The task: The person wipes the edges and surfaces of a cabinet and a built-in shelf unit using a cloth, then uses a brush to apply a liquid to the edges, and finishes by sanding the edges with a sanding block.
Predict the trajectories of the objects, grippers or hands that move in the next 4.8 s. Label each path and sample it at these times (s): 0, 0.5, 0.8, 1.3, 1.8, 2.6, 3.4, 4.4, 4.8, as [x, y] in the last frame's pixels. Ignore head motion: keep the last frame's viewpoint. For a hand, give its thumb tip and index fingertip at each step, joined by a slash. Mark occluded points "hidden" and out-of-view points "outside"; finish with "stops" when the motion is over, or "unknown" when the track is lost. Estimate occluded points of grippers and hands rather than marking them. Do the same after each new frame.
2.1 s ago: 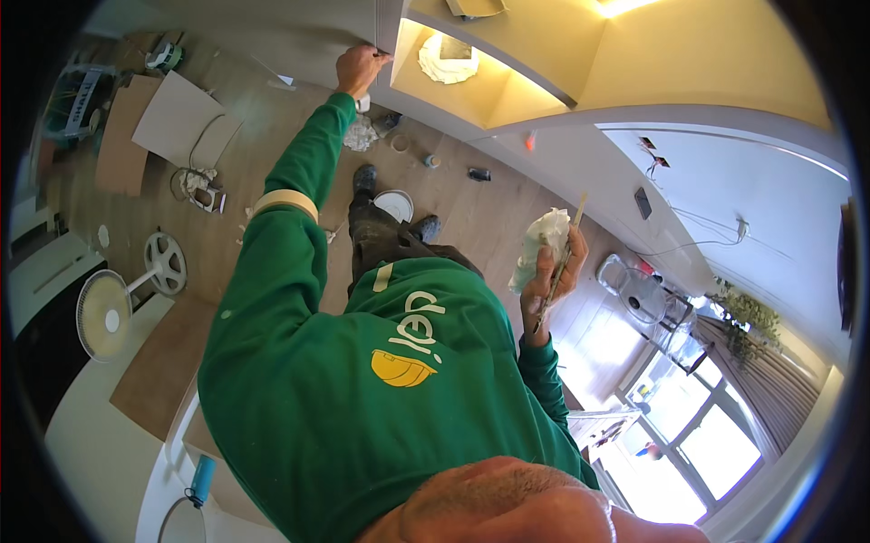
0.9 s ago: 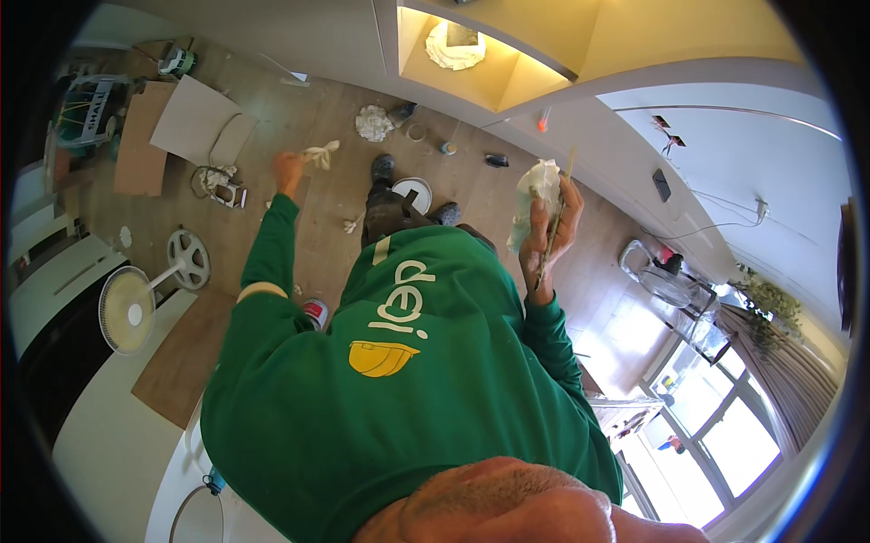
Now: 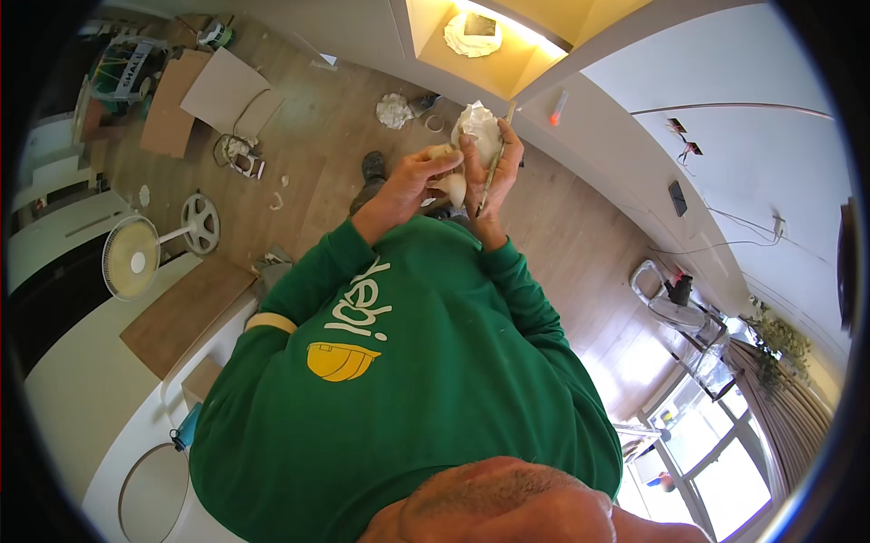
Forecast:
white cloth: [476, 132] [451, 144] [402, 144] [369, 132] [401, 115] [395, 57] [376, 19] [409, 140] [408, 144]
thin paintbrush: [495, 160] [472, 159] [422, 156] [387, 142] [425, 126] [411, 81] [393, 56] [436, 168] [439, 168]
crumpled masking tape: [446, 168] [314, 155] [263, 174] [261, 171] [273, 163] [205, 259] [219, 222] [292, 101] [278, 98]
left hand: [447, 149]/[457, 149] [289, 138]/[295, 130] [241, 147]/[247, 153] [238, 131]/[244, 149] [253, 134]/[265, 136] [211, 217]/[212, 221] [214, 203]/[214, 192] [264, 90]/[272, 92] [261, 97]/[261, 94]
right hand: [467, 139]/[498, 123] [457, 129]/[480, 125] [405, 131]/[431, 125] [370, 121]/[396, 113] [410, 104]/[424, 107] [413, 56]/[423, 65] [406, 15]/[419, 28] [424, 133]/[442, 137] [425, 135]/[443, 138]

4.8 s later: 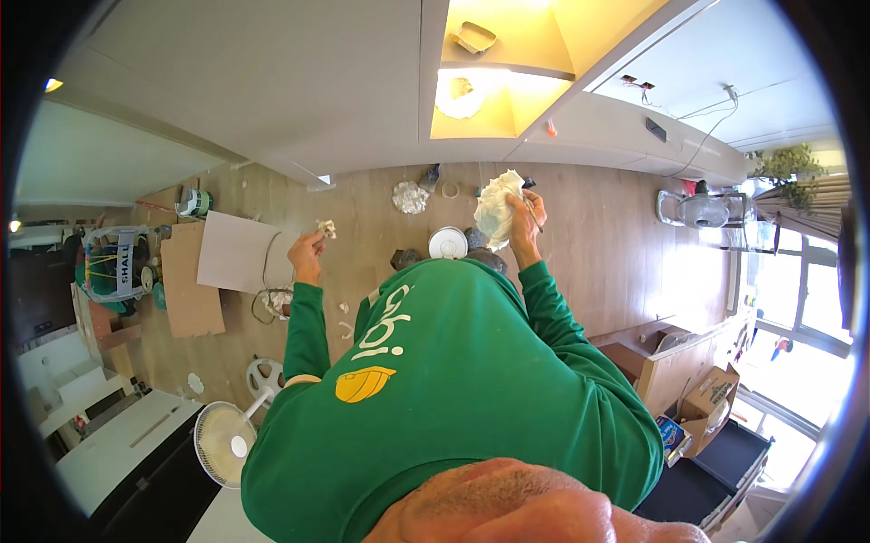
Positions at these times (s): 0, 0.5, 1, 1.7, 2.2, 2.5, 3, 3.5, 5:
white cloth: [498, 208] [483, 209] [488, 202] [539, 204] [534, 193] [537, 193] [552, 153] [474, 183] [423, 257]
thin paintbrush: [533, 213] [517, 215] [522, 210] [567, 213] [564, 200] [566, 199] [575, 178] [591, 185] [520, 267]
crumpled masking tape: [326, 228] hidden hidden hidden [314, 268] stops
left hand: [318, 232]/[315, 230] [252, 273]/[255, 281] [361, 87]/[353, 95] outside outside/[391, 5] outside/[396, 5] [554, 147]/[544, 153] [462, 173]/[460, 161] [444, 254]/[439, 249]
right hand: [510, 194]/[520, 190] [495, 199]/[505, 192] [500, 191]/[510, 186] [551, 195]/[559, 191] [546, 183]/[552, 179] [549, 183]/[554, 181] [561, 161]/[567, 151] [604, 167]/[579, 155] [511, 269]/[511, 266]

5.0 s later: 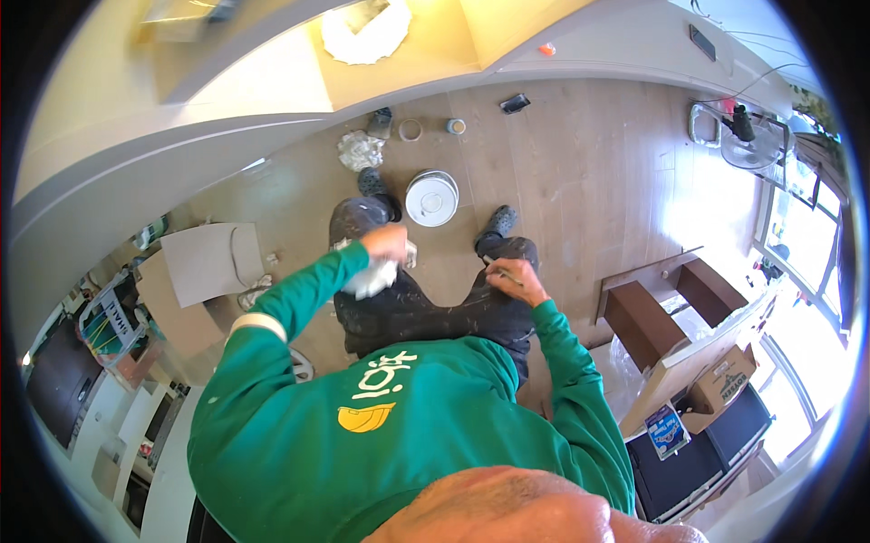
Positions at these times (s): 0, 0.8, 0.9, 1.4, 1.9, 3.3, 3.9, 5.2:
white cloth: [372, 273] [430, 212] [430, 208] [441, 166] [374, 167] [352, 167] [358, 167] [367, 162]
thin paintbrush: [504, 273] [447, 123] [458, 125] [411, 119] [375, 103] [527, 88] [609, 84] [545, 83]
left hand: [400, 262]/[392, 254] [449, 232]/[451, 222] [464, 228]/[468, 220] [464, 166]/[463, 160] [354, 152]/[354, 152] [341, 143]/[333, 143] [353, 142]/[348, 148] [367, 137]/[360, 143]
right hand: [491, 280]/[491, 272] [445, 105]/[440, 77] [446, 109]/[438, 87] [392, 126]/[384, 118] [350, 113]/[350, 108] [529, 86]/[543, 69] [606, 83]/[616, 74] [531, 64]/[522, 68]

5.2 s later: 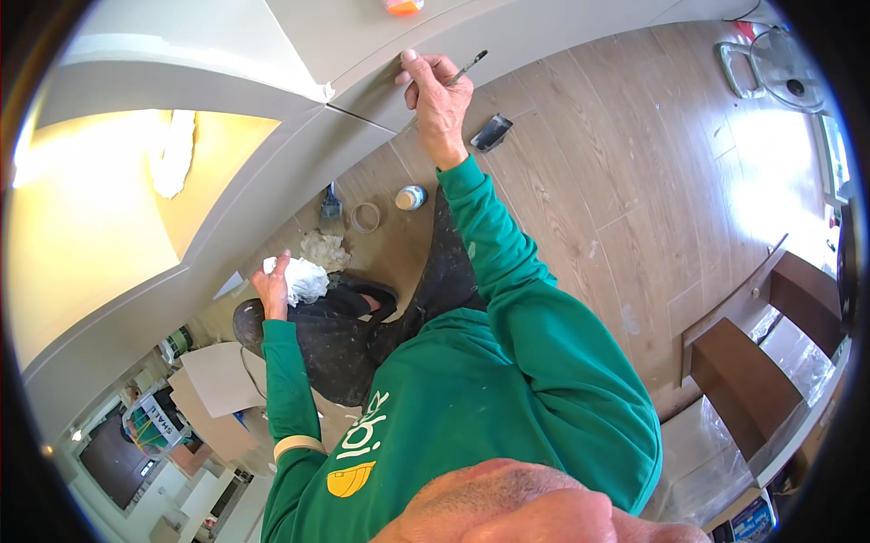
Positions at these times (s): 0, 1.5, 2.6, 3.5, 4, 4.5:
white cloth: [302, 281] [271, 345] [277, 327] [271, 345] stops
thin paintbrush: [459, 73] [610, 15] [424, 103] [368, 206] [373, 200] [372, 197]
left hand: [285, 252]/[284, 260] [253, 317]/[242, 320] [267, 317]/[237, 313] unknown
right hand: [409, 53]/[406, 68] outside [404, 95]/[398, 58] [346, 202]/[328, 195] [352, 202]/[336, 197] [352, 198]/[337, 195]

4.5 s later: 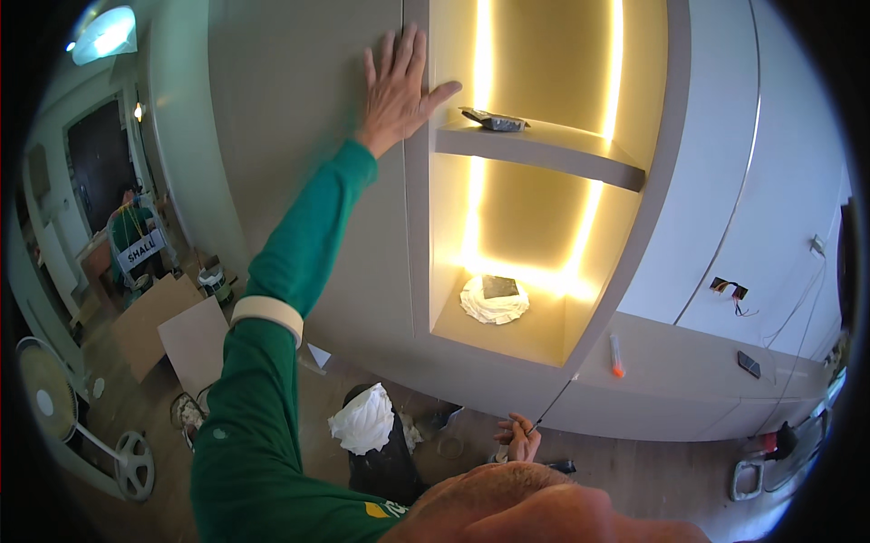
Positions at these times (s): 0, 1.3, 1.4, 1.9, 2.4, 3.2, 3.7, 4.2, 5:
white cloth: [362, 419] [362, 419] [362, 419] [370, 424] [363, 410] [427, 359] [427, 353] [388, 418] [468, 459]
thin paintbrush: [525, 432] [530, 432] [533, 444] [527, 448] [521, 406] [528, 456] [538, 364] [508, 320] [506, 322]
left hand: [456, 88]/[422, 32] [446, 221]/[449, 186] [456, 235]/[452, 202] [390, 439]/[380, 402] [368, 416]/[376, 399] [424, 341]/[420, 341] [427, 332]/[423, 332] [390, 393]/[387, 395] [460, 426]/[475, 437]
right hand: [518, 423]/[509, 415] [525, 423]/[516, 415] [540, 421]/[525, 414] [542, 435]/[518, 435] [513, 397]/[516, 383] [527, 447]/[522, 443] [534, 359]/[533, 347] [513, 314]/[505, 296] [479, 442]/[491, 422]

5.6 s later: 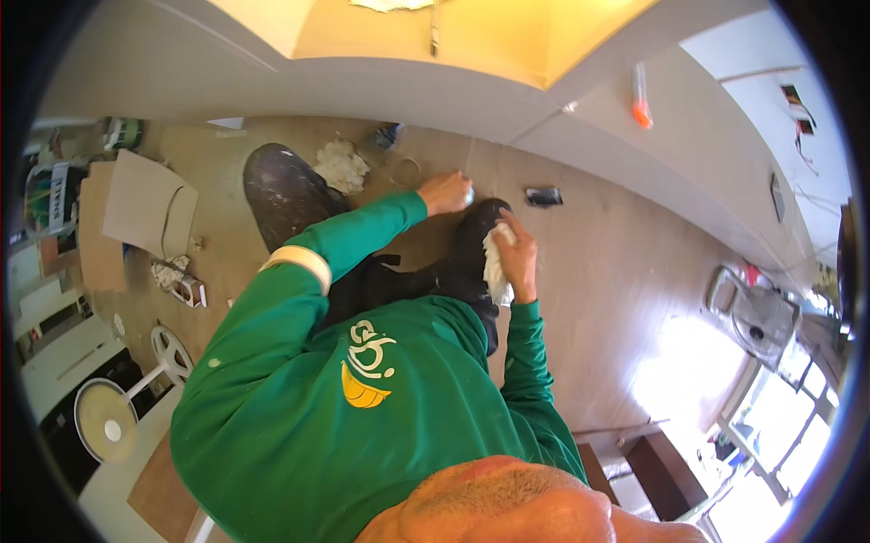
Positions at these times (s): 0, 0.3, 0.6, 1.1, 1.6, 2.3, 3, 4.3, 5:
white cloth: [498, 262] [441, 250] [416, 240] [363, 262] [353, 231] [321, 271] [376, 270] [449, 155] [433, 238]
small plastic bottle with blue label: [466, 194] [416, 214] [387, 183] [305, 208] [255, 208] [274, 223] [316, 224] hidden [422, 213]
tan bottle cap: hidden [415, 196] [326, 136] [283, 216] hidden hidden hidden hidden hidden
left hand: [462, 201]/[462, 191] [423, 200]/[408, 182] [330, 138]/[333, 153] [315, 228]/[300, 183] [278, 224]/[258, 186] [277, 240]/[262, 221] [315, 241]/[311, 213] [438, 197]/[431, 177] [388, 164]/[398, 160]
right hand: [494, 234]/[506, 210] [412, 221]/[422, 181] [381, 203]/[401, 167] [327, 237]/[318, 185] [348, 180]/[347, 166] [304, 241]/[299, 229] [348, 239]/[350, 232] [465, 110]/[522, 92] [457, 188]/[436, 188]

